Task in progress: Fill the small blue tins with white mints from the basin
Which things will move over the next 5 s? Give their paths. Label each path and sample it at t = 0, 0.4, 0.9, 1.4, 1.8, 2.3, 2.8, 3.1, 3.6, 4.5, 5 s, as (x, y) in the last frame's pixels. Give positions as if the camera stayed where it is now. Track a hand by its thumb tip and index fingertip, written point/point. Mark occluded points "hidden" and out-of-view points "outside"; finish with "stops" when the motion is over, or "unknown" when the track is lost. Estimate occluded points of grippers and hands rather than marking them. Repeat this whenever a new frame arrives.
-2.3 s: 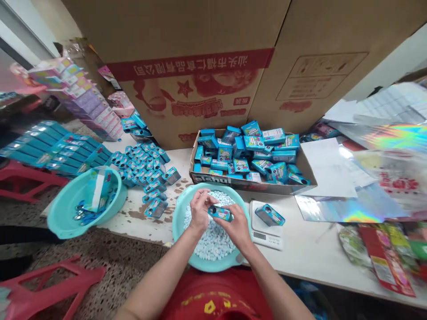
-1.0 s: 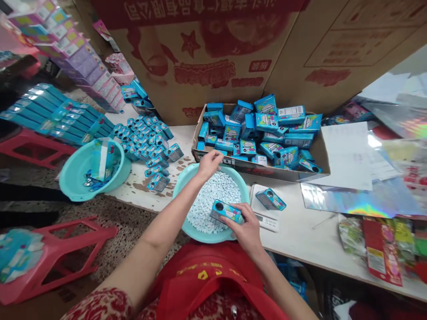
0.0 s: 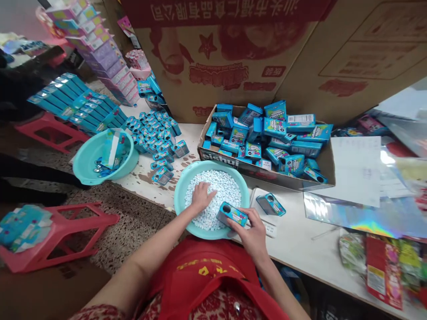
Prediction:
small blue tin: (233, 216) (237, 206) (222, 198) (224, 196) (222, 196) (220, 195) (217, 197) (239, 207) (305, 227) stops
handful of white mints: hidden (209, 192) (210, 188) (213, 186) (212, 186) (211, 184) (205, 181) (202, 179) (213, 193) hidden hidden
left hand: (216, 189)/(213, 184) (217, 192)/(213, 196) (212, 173)/(210, 178) (216, 169)/(210, 172) (213, 168)/(210, 173) (215, 169)/(210, 173) (221, 171)/(215, 178) (208, 171)/(206, 175) (220, 187)/(218, 184) (212, 197)/(213, 194) (218, 197)/(219, 195)
right hand: (230, 216)/(236, 210) (233, 206)/(240, 201) (217, 199)/(222, 194) (217, 198)/(222, 192) (216, 198)/(222, 192) (214, 197)/(219, 192) (211, 198)/(216, 192) (235, 212)/(241, 204) (306, 225)/(315, 229) (272, 206)/(292, 202) (272, 206)/(289, 202)

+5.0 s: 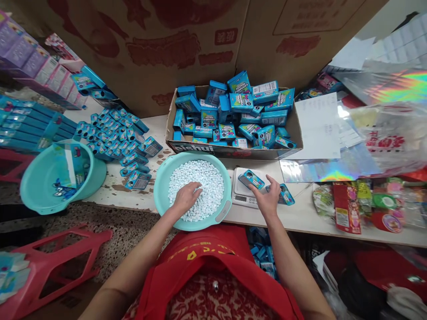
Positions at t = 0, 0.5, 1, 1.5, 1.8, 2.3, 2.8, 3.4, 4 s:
small blue tin: (252, 180) (253, 181) (251, 180) (251, 180) (251, 180) (251, 180) (251, 180) (251, 180) (154, 160)
left hand: (200, 189)/(201, 186) (202, 189)/(203, 187) (202, 189)/(203, 188) (203, 189)/(204, 188) (202, 191)/(203, 189) (201, 192)/(202, 190) (202, 192)/(203, 190) (203, 190)/(204, 188) (156, 165)/(146, 157)
right hand: (252, 184)/(266, 176) (250, 187)/(263, 177) (259, 200)/(263, 193) (257, 196)/(261, 190) (254, 192)/(261, 185) (252, 192)/(260, 186) (253, 192)/(260, 186) (250, 184)/(257, 178) (262, 188)/(290, 177)

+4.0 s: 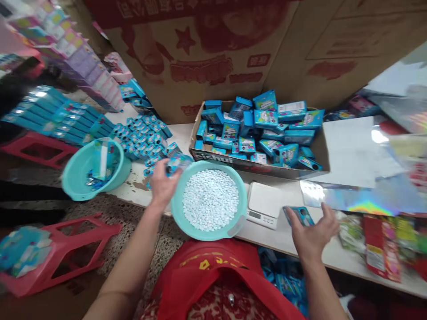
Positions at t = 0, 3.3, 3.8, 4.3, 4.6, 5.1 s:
small blue tin: (300, 217) (267, 198) (267, 198) (259, 202) (223, 205) (228, 202)
left hand: (180, 169)/(172, 160) (220, 205)/(215, 207) (206, 186)/(205, 193) (206, 178)/(205, 190) (209, 173)/(208, 187) (202, 172)/(202, 184)

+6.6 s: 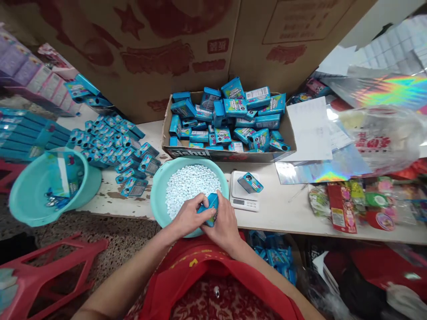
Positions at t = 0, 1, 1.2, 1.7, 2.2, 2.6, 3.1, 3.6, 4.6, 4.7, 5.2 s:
small blue tin: (209, 208) (211, 202) (206, 201) (218, 193) (212, 195) (195, 201) (196, 198) (196, 198) (192, 193) (192, 193) (209, 189)
handful of white mints: hidden (191, 193) (184, 200) (180, 196) (178, 195) (177, 194) (180, 189) (180, 192) hidden hidden hidden
left hand: (209, 205)/(204, 204) (196, 194)/(195, 195) (189, 190)/(188, 191) (179, 186)/(183, 185) unknown
right hand: (203, 217)/(220, 189) (214, 194)/(205, 193) (207, 201)/(204, 194) (220, 205)/(222, 190) (208, 196)/(216, 185) (186, 202)/(190, 193) (188, 201)/(191, 192) (188, 200)/(191, 192) (184, 195)/(189, 187) (184, 195)/(189, 186) (201, 192)/(207, 183)

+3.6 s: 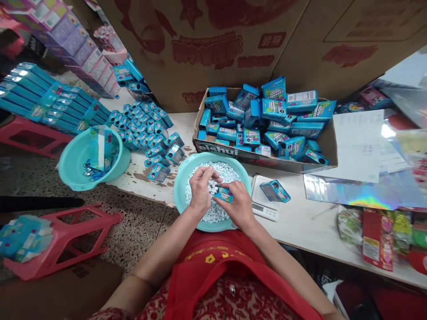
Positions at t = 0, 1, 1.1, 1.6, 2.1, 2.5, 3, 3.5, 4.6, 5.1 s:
small blue tin: (223, 195) (219, 189) (219, 188) (240, 188) (246, 194) (223, 195) (222, 194) (224, 194) (231, 200) (279, 249)
left hand: (212, 167)/(213, 174) (209, 171)/(216, 172) (210, 173)/(219, 172) (220, 191)/(217, 182) (218, 181)/(216, 182) (210, 174)/(209, 177) (209, 168)/(208, 172) (213, 164)/(214, 175) (214, 168)/(213, 174) (272, 189)/(283, 180)
right hand: (215, 195)/(219, 187) (211, 189)/(217, 182) (211, 189)/(217, 182) (233, 190)/(239, 182) (237, 194)/(244, 187) (218, 197)/(222, 191) (217, 197)/(219, 190) (219, 194)/(221, 187) (226, 202)/(232, 193) (273, 244)/(279, 238)

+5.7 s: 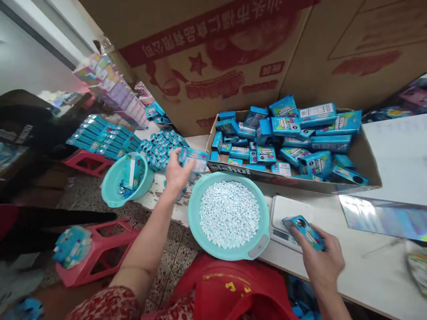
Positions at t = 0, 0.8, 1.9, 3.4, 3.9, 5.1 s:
small blue tin: (304, 233) (299, 221) (238, 222) (305, 220) (305, 220) (174, 202)
left hand: (197, 160)/(187, 150) (212, 174)/(212, 174) (226, 191)/(225, 206) (227, 212)/(228, 208) (233, 211)/(234, 209) (175, 205)/(170, 200)
right hand: (298, 228)/(310, 226) (332, 240)/(340, 237) (230, 223)/(234, 212) (312, 227)/(331, 219) (340, 254)/(338, 249) (240, 155)/(245, 150)

